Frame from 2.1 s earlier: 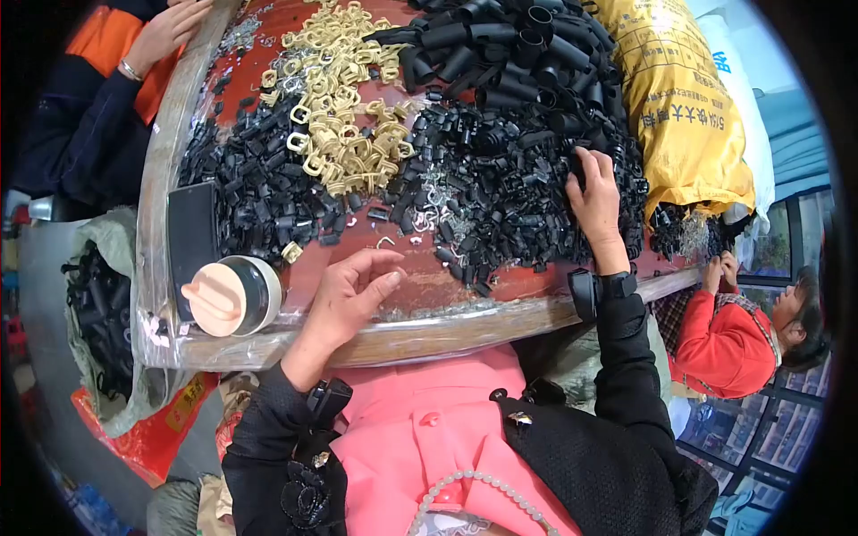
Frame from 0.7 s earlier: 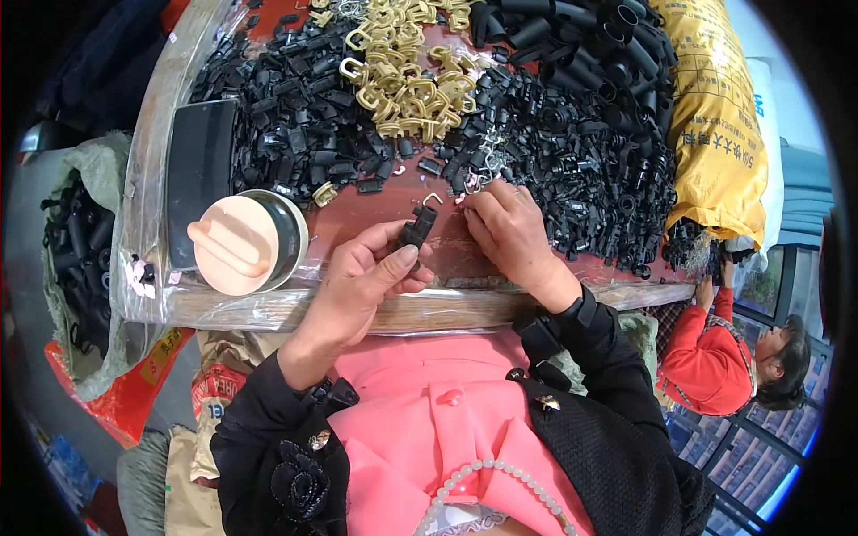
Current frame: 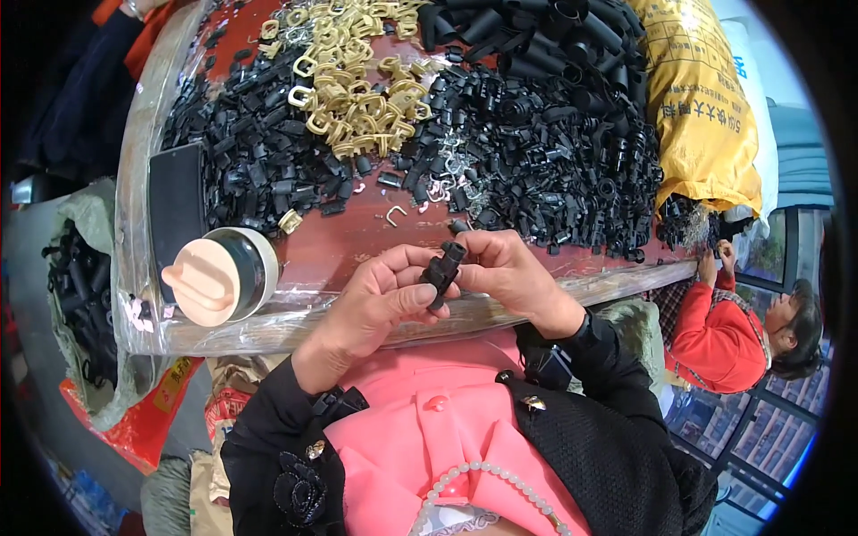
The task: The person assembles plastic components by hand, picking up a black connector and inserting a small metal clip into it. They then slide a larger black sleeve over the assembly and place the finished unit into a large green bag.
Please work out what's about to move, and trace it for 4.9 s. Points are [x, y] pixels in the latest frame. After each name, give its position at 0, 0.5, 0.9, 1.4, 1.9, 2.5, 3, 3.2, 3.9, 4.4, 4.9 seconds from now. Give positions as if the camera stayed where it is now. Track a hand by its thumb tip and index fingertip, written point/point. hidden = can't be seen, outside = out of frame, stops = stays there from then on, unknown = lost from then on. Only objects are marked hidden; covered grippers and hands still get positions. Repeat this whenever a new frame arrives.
black plastic connector: [444, 272] [440, 272] [442, 255] [447, 275] [379, 250] [376, 240] [386, 235] [382, 235] [413, 251] [414, 245] [420, 254]
small U-shaped metal clip: [395, 214] [395, 214] [395, 214] [395, 214] [402, 224] [409, 236] [416, 242] [419, 244] [431, 255] [435, 253] [423, 269]
left hand: [430, 288]/[442, 259] [425, 277]/[444, 261] [419, 269]/[435, 251] [440, 294]/[453, 278] [360, 261]/[380, 247] [360, 256]/[377, 241] [366, 251]/[378, 234] [367, 252]/[381, 232] [393, 266]/[409, 248] [400, 262]/[416, 239] [403, 269]/[422, 254]
right hand: [449, 267]/[447, 272] [459, 269]/[452, 271] [450, 277]/[458, 272] [456, 299]/[459, 295] [405, 213]/[402, 207] [424, 242]/[421, 232] [428, 241]/[423, 226] [425, 239]/[422, 224] [428, 261]/[429, 250] [444, 254]/[449, 259] [433, 275]/[443, 267]

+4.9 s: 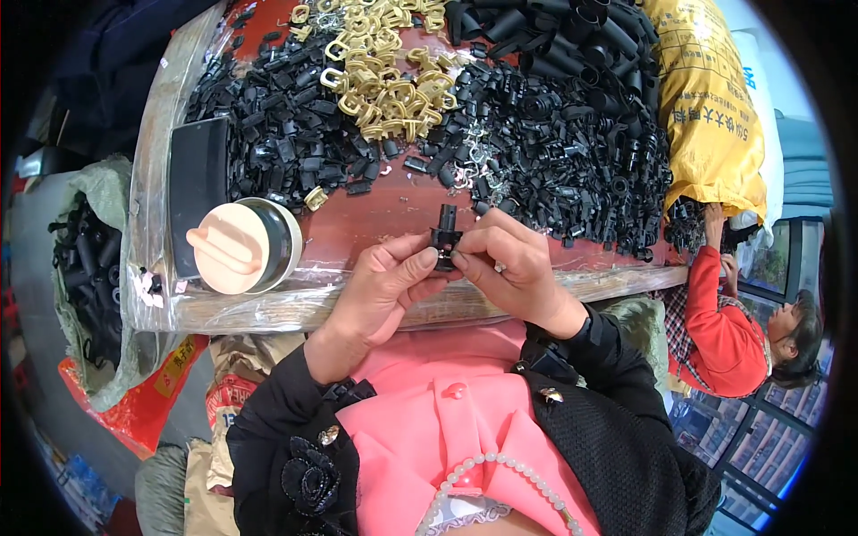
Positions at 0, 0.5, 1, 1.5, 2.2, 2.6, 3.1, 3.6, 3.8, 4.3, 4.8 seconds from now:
black plastic connector: [445, 237] [450, 246] [425, 231] [413, 218] [439, 211] [442, 226] [454, 241] [448, 232] stops
gold plastic latch piece: hidden hidden hidden [462, 163] [463, 225] [484, 226] [454, 250] [447, 242] stops
left hand: [428, 250]/[446, 237] [437, 261]/[449, 243] [415, 248]/[427, 232] [406, 231]/[417, 216] [426, 225]/[442, 210] [429, 238]/[443, 222] [441, 253]/[454, 242] [437, 240]/[452, 235] [436, 238]/[451, 234] stops
right hand: [458, 257]/[468, 249] [459, 269]/[472, 267] [439, 185]/[446, 172] [470, 166]/[467, 152] [468, 223]/[461, 211] [491, 219]/[482, 205] [464, 247]/[465, 234] [546, 190]/[546, 177] [541, 185]/[545, 171] [534, 186]/[539, 177] [542, 184]/[539, 177]

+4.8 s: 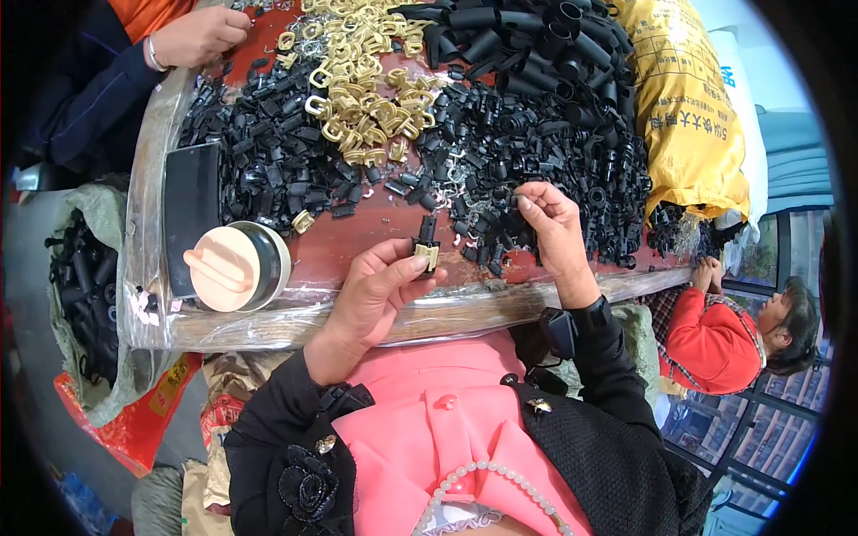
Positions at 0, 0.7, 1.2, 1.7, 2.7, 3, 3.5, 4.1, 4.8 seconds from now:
black plastic connector: [426, 247] [445, 247] [448, 246] [454, 264] [439, 259] [437, 256] [429, 261] [440, 259] [432, 266]
gold plastic latch piece: [426, 256] [445, 259] [444, 257] [449, 262] [428, 256] [425, 253] [420, 258] [424, 255] [432, 259]
small black plastic cap: [516, 200] [466, 251] [461, 255] [458, 268] hidden hidden hidden hidden hidden
black tubular sleeve: hidden hidden hidden hidden [523, 93] [527, 89] [563, 102] [511, 233] [475, 266]
left hand: [416, 257]/[429, 247] [441, 264]/[448, 248] [442, 266]/[449, 248] [445, 267]/[459, 259] [427, 253]/[437, 240] [423, 253]/[432, 242] [420, 260]/[424, 248] [424, 256]/[426, 245] [437, 262]/[438, 249]
right hand: [520, 199]/[517, 192] [474, 253]/[478, 245] [466, 265]/[466, 240] [456, 278]/[462, 254] [520, 96]/[526, 76] [523, 100]/[527, 75] [561, 119]/[572, 92] [510, 255]/[503, 207] [468, 289]/[462, 246]

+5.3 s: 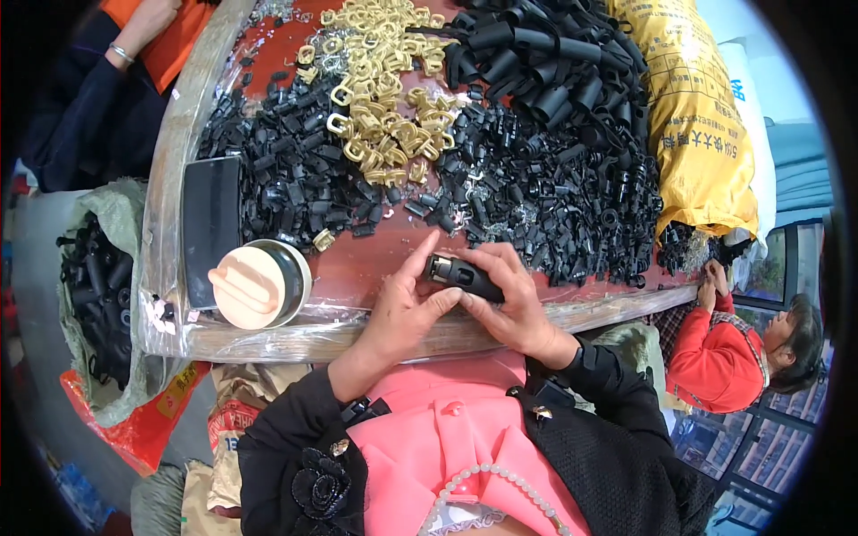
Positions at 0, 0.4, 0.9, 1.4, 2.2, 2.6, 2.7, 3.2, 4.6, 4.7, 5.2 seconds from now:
black plastic connector: [441, 268] [452, 283] [458, 281] hidden hidden hidden hidden hidden hidden hidden hidden
black tubular sleeve: [475, 280] [483, 302] [489, 303] [493, 311] hidden hidden hidden hidden hidden hidden hidden
left hand: [459, 288]/[441, 237] [461, 302]/[433, 235] [470, 305]/[455, 249] [473, 311]/[448, 259] [526, 297]/[522, 267] [553, 274]/[546, 257] [547, 265]/[542, 252] [526, 240]/[524, 235] [408, 269]/[420, 252] [409, 265]/[421, 248] [448, 283]/[446, 269]
right hand: [463, 302]/[468, 254] [496, 338]/[456, 246] [533, 309]/[449, 252] [554, 310]/[467, 279] [655, 380]/[666, 374] [599, 225]/[605, 214] [595, 215]/[601, 211] [565, 232]/[571, 218] [492, 246]/[495, 244] stops

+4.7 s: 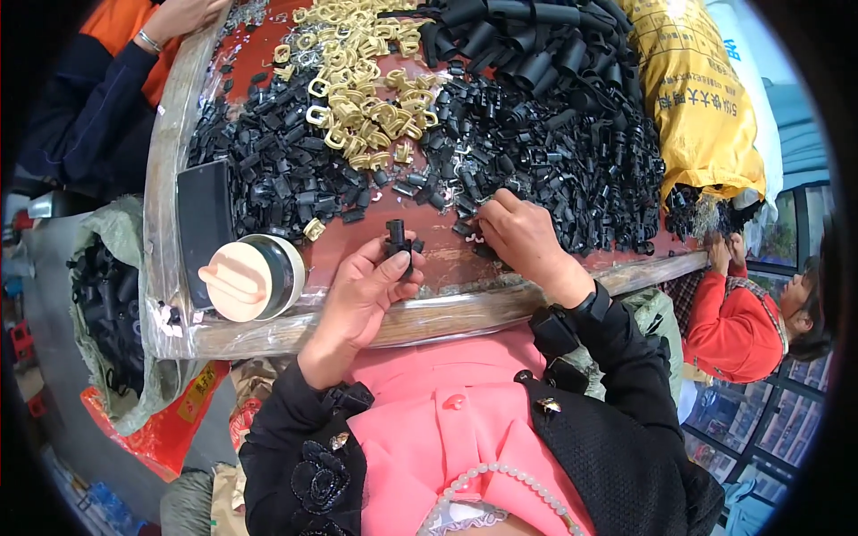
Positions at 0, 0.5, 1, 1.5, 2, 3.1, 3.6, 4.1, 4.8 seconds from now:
black plastic connector: [398, 248] [412, 259] [450, 239] [434, 235] [457, 244] [434, 239] [416, 238] [426, 235] [413, 235]
small U-shaped metal clip: hidden hidden hidden hidden hidden hidden hidden [464, 223] [443, 238]
left hand: [400, 253]/[412, 235] [442, 268]/[440, 254] [471, 241]/[465, 236] [461, 238]/[462, 241] [448, 244]/[465, 235] [428, 252]/[441, 243] [408, 247]/[421, 237] [413, 245]/[430, 231] [402, 251]/[415, 230]
right hand: [487, 221]/[491, 218] [490, 220]/[493, 219] [477, 237]/[473, 229] [473, 244]/[476, 242] [475, 261]/[476, 253] [451, 253]/[451, 247] [476, 161]/[482, 156] [477, 210]/[473, 221] [454, 232]/[454, 242]

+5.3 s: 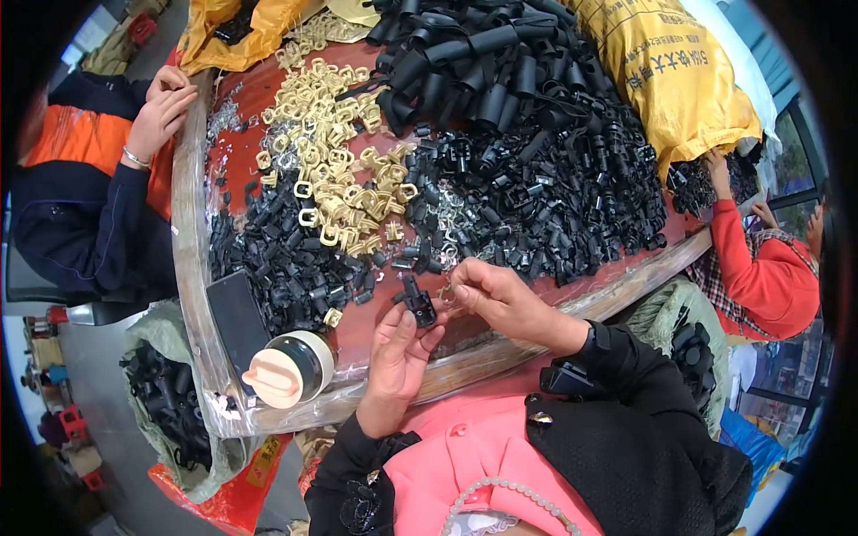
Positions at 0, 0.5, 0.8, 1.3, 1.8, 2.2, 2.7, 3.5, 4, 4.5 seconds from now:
black plastic connector: [417, 300] [432, 301] [434, 303] [418, 311] [422, 299] [444, 303] [397, 315] [406, 305] [430, 300] [436, 308]
gold plastic latch piece: [394, 232] [394, 232] [394, 232] [416, 255] [442, 283] [449, 315] [400, 328] [412, 316] [427, 308] [434, 314]
small black plastic cap: [401, 297] [401, 297] [401, 297] [401, 297] [401, 297] [401, 297] [410, 301] [426, 309] [435, 304] hidden
left hand: [407, 314]/[421, 297] [421, 315]/[436, 297] [426, 317]/[440, 300] [409, 326]/[421, 309] [414, 314]/[423, 296] [436, 322]/[445, 301] [399, 335]/[404, 313] [408, 326]/[407, 304] [426, 318]/[435, 297] [426, 319]/[443, 309]
right hand: [455, 291]/[461, 296] [450, 313]/[454, 307] [452, 317]/[454, 310] [402, 228]/[394, 224] [447, 270]/[448, 280] [452, 307]/[456, 306] [423, 300]/[419, 287] [435, 308]/[420, 294] [443, 313]/[438, 292] [486, 231]/[476, 215]

